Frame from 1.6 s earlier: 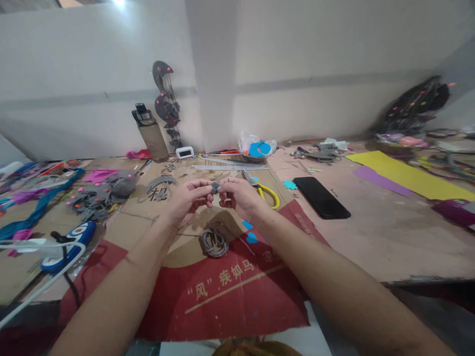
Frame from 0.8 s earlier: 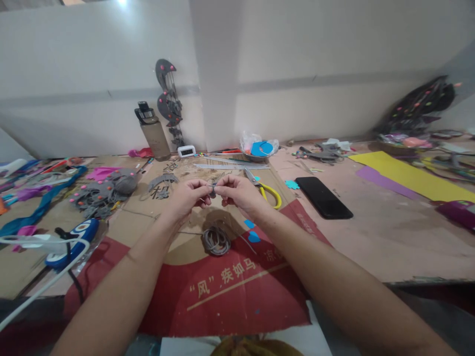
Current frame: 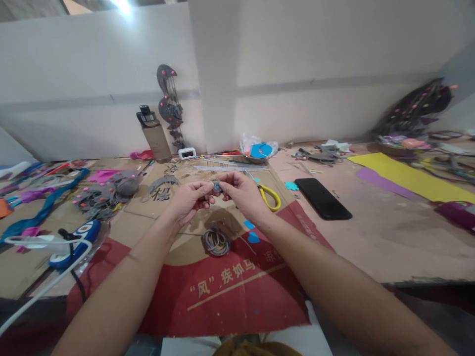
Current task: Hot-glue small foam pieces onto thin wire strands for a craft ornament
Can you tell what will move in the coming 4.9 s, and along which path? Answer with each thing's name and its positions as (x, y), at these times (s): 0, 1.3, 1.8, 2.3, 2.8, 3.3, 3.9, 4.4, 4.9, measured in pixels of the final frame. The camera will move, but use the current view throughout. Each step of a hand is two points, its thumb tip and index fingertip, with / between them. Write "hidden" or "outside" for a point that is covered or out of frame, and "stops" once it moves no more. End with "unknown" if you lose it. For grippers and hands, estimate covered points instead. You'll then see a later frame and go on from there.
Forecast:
small grey and blue foam piece: (217, 187) (215, 185) (214, 183) (219, 186) (208, 179) (204, 178) (197, 175) stops
scissors with red and yellow handles: (264, 192) (264, 192) (264, 192) (264, 192) (264, 192) (251, 191) (234, 187) (230, 195) (232, 197)
left hand: (215, 185)/(216, 191) (219, 190)/(220, 188) (215, 186)/(214, 192) (219, 188)/(216, 195) (210, 181)/(207, 189) (205, 180)/(204, 188) (198, 177)/(197, 185) stops
right hand: (220, 183)/(221, 181) (218, 184)/(220, 185) (227, 174)/(226, 174) (222, 180)/(221, 183) (242, 177)/(242, 183) (255, 198)/(259, 194) (243, 196)/(237, 174) (238, 203)/(232, 184) (237, 203)/(232, 184)

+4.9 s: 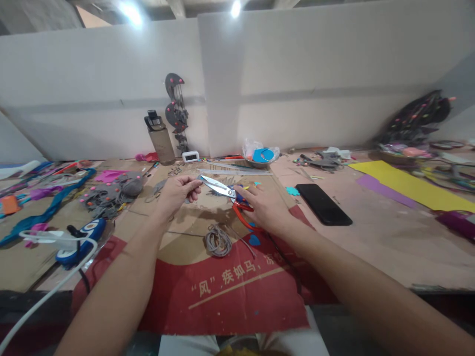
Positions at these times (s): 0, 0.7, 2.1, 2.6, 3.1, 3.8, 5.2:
scissors with red and yellow handles: (235, 199) (234, 201) (233, 203) (233, 203) (245, 198) (233, 203) (244, 197)

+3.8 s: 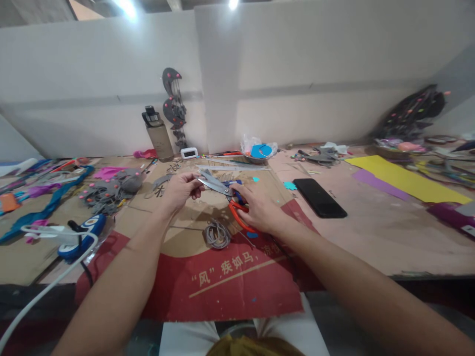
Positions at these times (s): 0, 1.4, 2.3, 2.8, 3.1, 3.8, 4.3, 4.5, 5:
small grey and blue foam piece: (205, 174) (208, 175) (212, 179) (220, 184) (221, 187) (222, 188) (219, 189) (218, 188) (213, 184)
scissors with red and yellow handles: (231, 196) (241, 189) (273, 192) stops
left hand: (207, 180)/(203, 183) (208, 179)/(205, 186) (212, 181)/(208, 188) (216, 182)/(216, 191) (220, 187)/(220, 190) (222, 191)/(221, 196) (219, 187)/(216, 190) (218, 185)/(215, 188) (213, 181)/(210, 183)
right hand: (237, 207)/(230, 188) (241, 198)/(237, 179) (244, 179)/(237, 183) (224, 183)/(227, 189) (226, 189)/(227, 195) (225, 187)/(228, 196) (239, 175)/(239, 182) (249, 173)/(244, 173) (239, 178)/(239, 186)

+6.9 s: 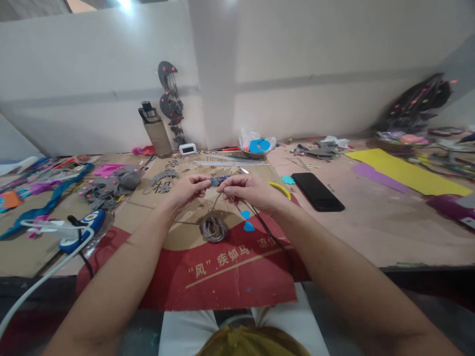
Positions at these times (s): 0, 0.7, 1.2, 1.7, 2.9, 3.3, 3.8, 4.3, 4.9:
small grey and blue foam piece: (215, 182) (212, 180) (219, 184) (221, 183) (220, 183) (219, 184) (216, 181) (201, 172) (201, 170)
left hand: (213, 182)/(212, 183) (212, 179)/(210, 183) (218, 184)/(216, 188) (221, 185)/(219, 185) (221, 185)/(218, 188) (218, 181)/(217, 189) (217, 181)/(213, 183) (201, 172)/(199, 173) (201, 170)/(201, 172)
right hand: (225, 191)/(218, 192) (231, 172)/(234, 176) (219, 184)/(224, 187) (224, 180)/(230, 185) (222, 180)/(226, 185) (223, 182)/(226, 188) (228, 176)/(224, 181) (218, 196)/(224, 198) (232, 190)/(237, 191)

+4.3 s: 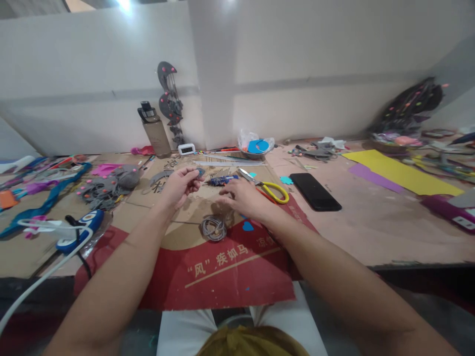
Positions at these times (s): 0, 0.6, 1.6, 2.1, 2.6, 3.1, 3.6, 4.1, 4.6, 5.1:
small grey and blue foam piece: (200, 172) (200, 170) (201, 172) (212, 177) (219, 180) (199, 168) stops
blue hot glue gun: (223, 181) (228, 183) (241, 157) (237, 161) (237, 161) (231, 164) (225, 168) stops
left hand: (201, 172)/(198, 173) (200, 170)/(200, 172) (199, 168)/(199, 178) (210, 173)/(209, 180) (218, 180)/(218, 182) (198, 168)/(198, 172) stops
right hand: (218, 196)/(223, 198) (231, 190)/(236, 191) (237, 169)/(238, 160) (223, 177)/(230, 167) (224, 175)/(231, 167) (228, 176)/(229, 166) (224, 180)/(223, 169) stops

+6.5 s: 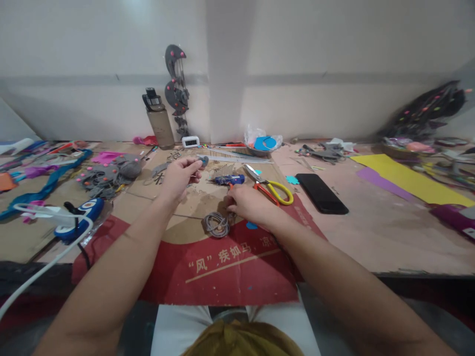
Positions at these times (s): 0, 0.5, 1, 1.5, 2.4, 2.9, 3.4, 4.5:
small grey and blue foam piece: (204, 160) (207, 166) (214, 175) (208, 193) (208, 193) (208, 193) (208, 193) (212, 184)
left hand: (203, 161)/(202, 163) (207, 166)/(205, 167) (214, 177)/(211, 179) (212, 178)/(213, 177) (221, 181)/(218, 184) (210, 183)/(210, 185) (206, 198)/(209, 195) (215, 188)/(216, 186)
right hand: (231, 206)/(231, 208) (230, 177)/(233, 179) (230, 173)/(230, 177) (228, 176)/(228, 182) (220, 179)/(219, 180) (213, 180)/(213, 182) (213, 190)/(213, 191) (217, 185)/(214, 187)

